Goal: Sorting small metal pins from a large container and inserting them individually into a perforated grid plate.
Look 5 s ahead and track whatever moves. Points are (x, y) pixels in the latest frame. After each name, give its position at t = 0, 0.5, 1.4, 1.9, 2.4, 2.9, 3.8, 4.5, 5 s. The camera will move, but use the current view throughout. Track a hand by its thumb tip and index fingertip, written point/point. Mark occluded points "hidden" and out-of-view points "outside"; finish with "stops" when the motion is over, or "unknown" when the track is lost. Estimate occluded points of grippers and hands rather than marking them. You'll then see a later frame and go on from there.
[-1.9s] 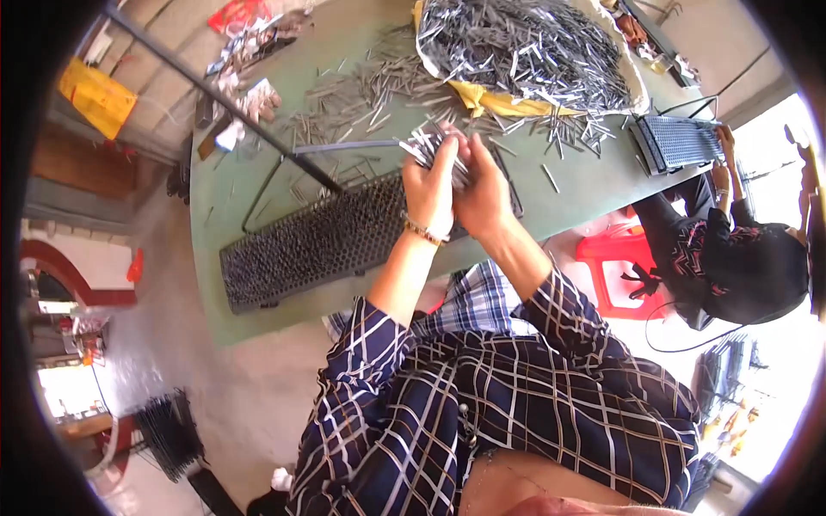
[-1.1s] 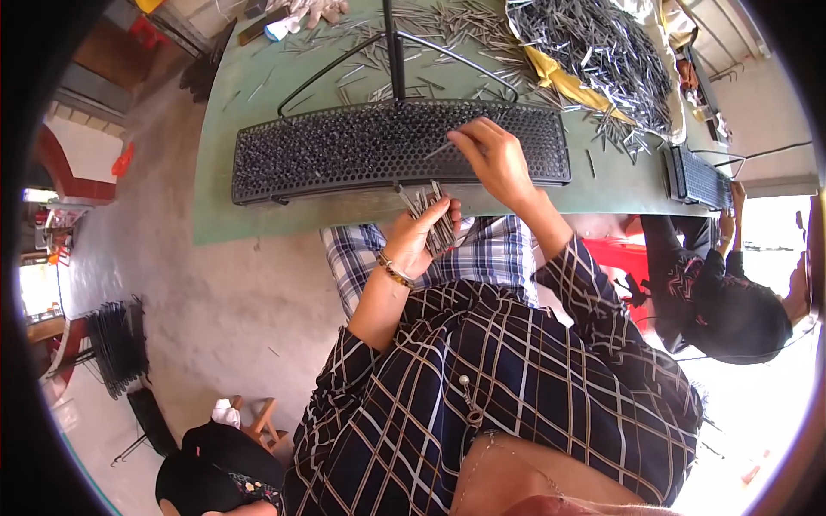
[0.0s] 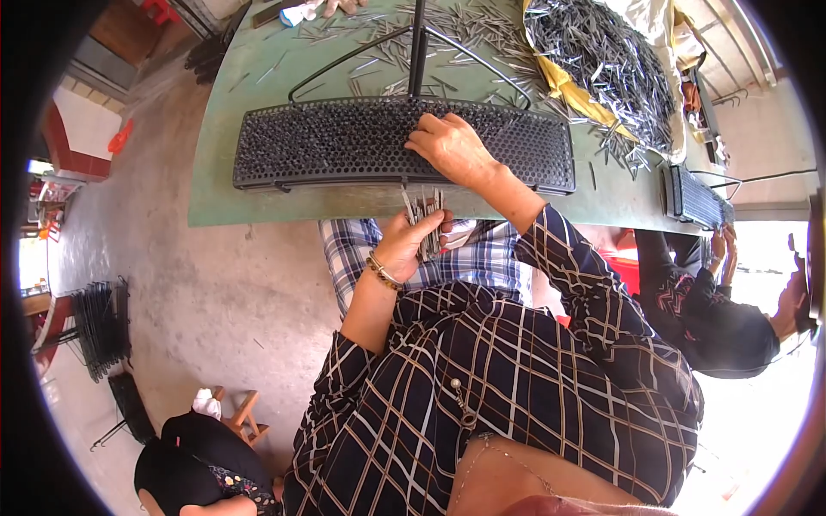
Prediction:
single metal pin: hidden hidden hidden hidden hidden hidden (422, 172) (401, 141) hidden
left hand: (439, 214)/(442, 211) (449, 217)/(454, 217) (440, 215)/(445, 211) (440, 215)/(444, 207) (442, 214)/(444, 208) (441, 214)/(445, 210) (426, 205)/(429, 199) stops
right hand: (412, 150)/(414, 143) (417, 182)/(416, 178) (428, 136)/(426, 127) (430, 131)/(430, 126) (434, 132)/(433, 127) (422, 148)/(421, 138) (420, 151)/(419, 149) (401, 133)/(401, 126) (403, 141)/(402, 129)

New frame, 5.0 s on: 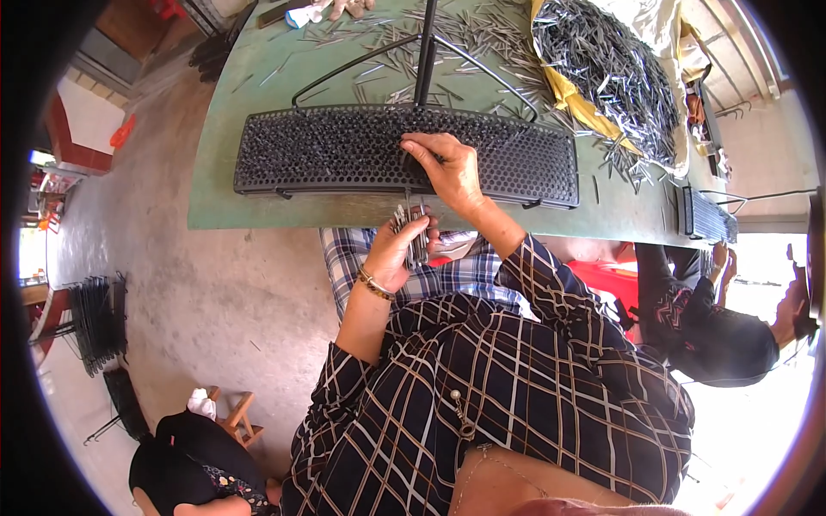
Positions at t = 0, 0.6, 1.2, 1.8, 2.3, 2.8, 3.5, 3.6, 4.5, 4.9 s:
right hand: (408, 150)/(408, 138) (410, 159)/(409, 147) (419, 142)/(419, 134) (419, 163)/(417, 151) (416, 154)/(415, 152) (398, 165)/(394, 154) (421, 151)/(425, 147) (421, 144)/(425, 138) (413, 161)/(419, 151) (417, 156)/(420, 142)

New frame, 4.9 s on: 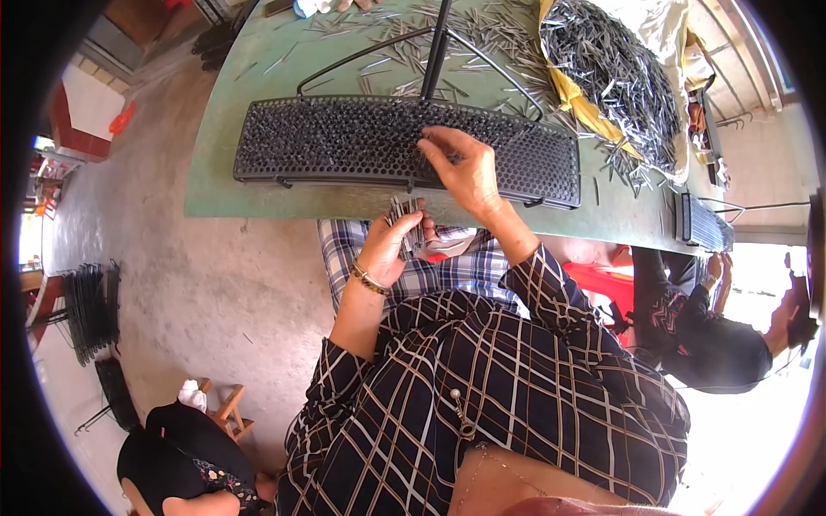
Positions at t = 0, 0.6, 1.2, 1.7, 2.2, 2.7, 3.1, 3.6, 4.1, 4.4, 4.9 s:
bundle of small metal pins: (408, 226) (405, 226) (410, 224) (408, 226) (403, 221) (400, 221) (414, 220) (425, 223) (422, 224) stops
left hand: (417, 211)/(424, 204) (416, 214)/(420, 203) (425, 214)/(426, 206) (420, 214)/(422, 210) (417, 215)/(418, 206) (415, 209)/(414, 200) (432, 215)/(432, 205) (441, 211)/(442, 205) (431, 213)/(437, 207) stops
right hand: (423, 149)/(426, 135) (398, 161)/(397, 145) (414, 187)/(416, 185) (413, 143)/(413, 138) (410, 163)/(412, 154) (415, 188)/(423, 180) (428, 198)/(428, 196) (444, 139)/(443, 130) (441, 147)/(442, 136) (439, 154)/(440, 142) (433, 181)/(434, 172)

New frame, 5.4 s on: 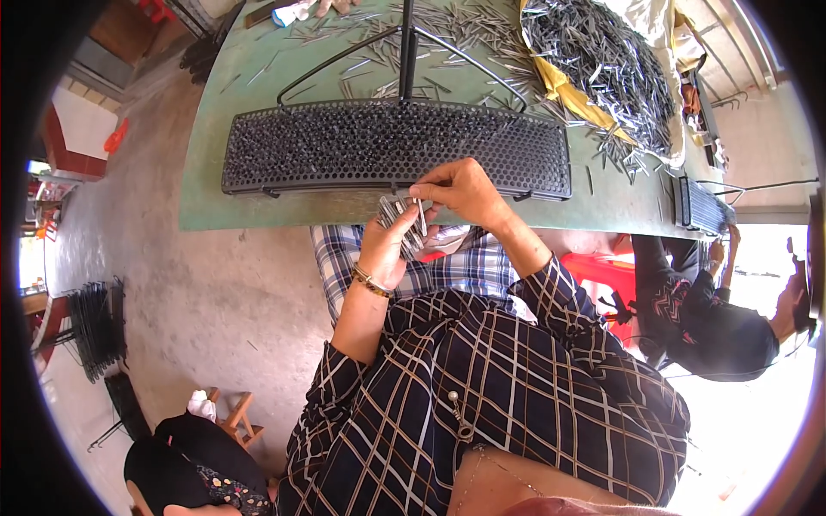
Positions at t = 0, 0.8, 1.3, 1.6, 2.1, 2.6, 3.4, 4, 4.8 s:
single metal pin: (422, 215) (416, 157) hidden hidden hidden hidden hidden hidden hidden
right hand: (417, 192)/(418, 190) (416, 146)/(417, 137) (415, 160)/(415, 150) (413, 167)/(412, 156) (409, 198)/(413, 192) (408, 196)/(409, 193) (398, 154)/(399, 145) (396, 162)/(398, 152) (404, 167)/(402, 152)

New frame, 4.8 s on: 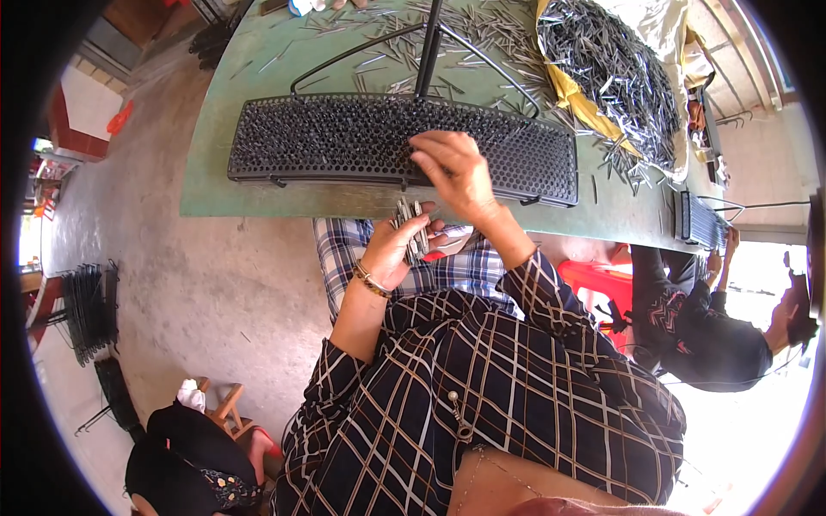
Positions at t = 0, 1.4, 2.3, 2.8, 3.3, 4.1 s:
bundle of small metal pins: (412, 230) (431, 221) (434, 216) (449, 217) stops
left hand: (425, 216)/(432, 208) (443, 204)/(447, 201) (447, 203)/(451, 199) (465, 204)/(468, 204) stops
right hand: (417, 164)/(416, 148) (445, 147)/(446, 137) (449, 187)/(454, 179) (467, 188)/(464, 186) (477, 131)/(476, 124) (483, 153)/(485, 144)

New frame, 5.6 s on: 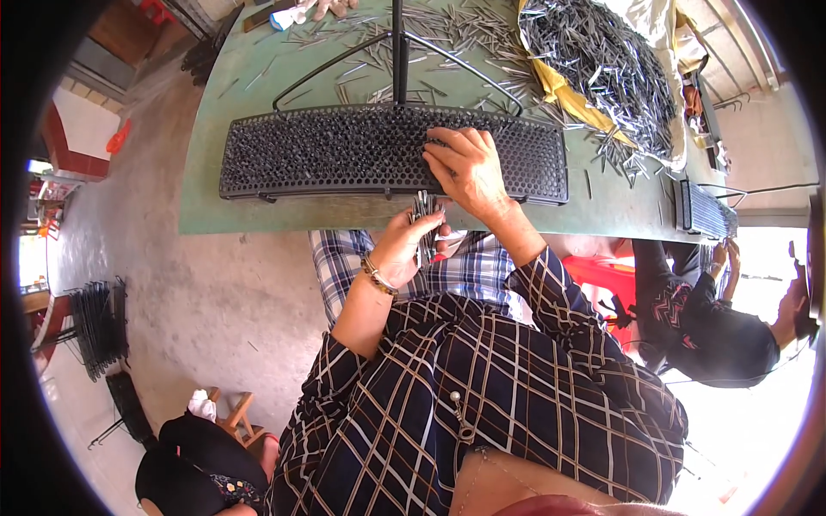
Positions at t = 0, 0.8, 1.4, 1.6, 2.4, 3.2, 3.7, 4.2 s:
left hand: (439, 212)/(447, 208) (432, 204)/(438, 199) (432, 217)/(441, 210) (432, 216)/(440, 209) (437, 208)/(441, 200) (433, 210)/(442, 204) (432, 209)/(441, 202) (452, 216)/(462, 215)
right hand: (434, 158)/(433, 147) (435, 195)/(436, 191) (427, 151)/(429, 142) (421, 158)/(424, 148) (438, 197)/(437, 193) (428, 154)/(429, 146) (432, 165)/(436, 154) (455, 203)/(457, 201)

